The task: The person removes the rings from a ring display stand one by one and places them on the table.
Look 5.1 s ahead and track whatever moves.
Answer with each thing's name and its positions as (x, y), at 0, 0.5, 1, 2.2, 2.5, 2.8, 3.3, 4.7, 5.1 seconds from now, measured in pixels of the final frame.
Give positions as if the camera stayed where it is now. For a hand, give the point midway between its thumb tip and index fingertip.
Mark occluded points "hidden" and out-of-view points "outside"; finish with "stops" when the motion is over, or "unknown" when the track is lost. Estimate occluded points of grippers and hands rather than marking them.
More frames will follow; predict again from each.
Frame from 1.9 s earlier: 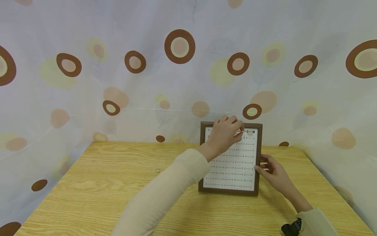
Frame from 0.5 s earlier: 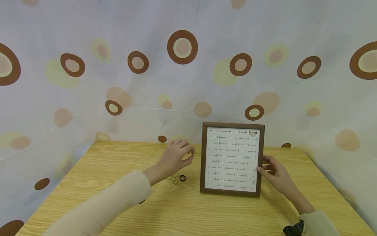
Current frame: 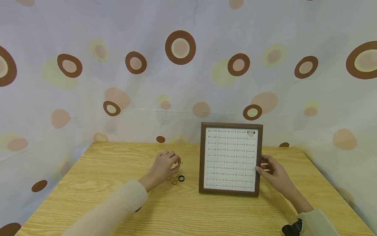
left hand: (184, 163) (185, 169) (186, 170) (191, 157) (197, 151) (202, 146) (220, 144) (251, 132) (253, 132)

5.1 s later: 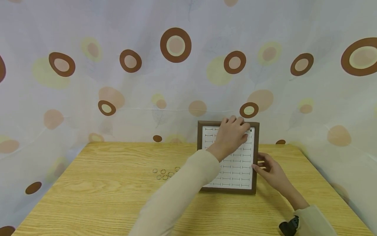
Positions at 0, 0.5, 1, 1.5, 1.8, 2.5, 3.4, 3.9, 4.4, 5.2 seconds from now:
silver ring: (248, 131) (248, 131) (248, 131) (248, 130) (248, 130) (248, 131) (224, 142) (199, 153) (172, 174) (163, 184)
left hand: (249, 130) (249, 129) (249, 130) (249, 131) (249, 131) (250, 133) (229, 143) (205, 154) (178, 174) (168, 184)

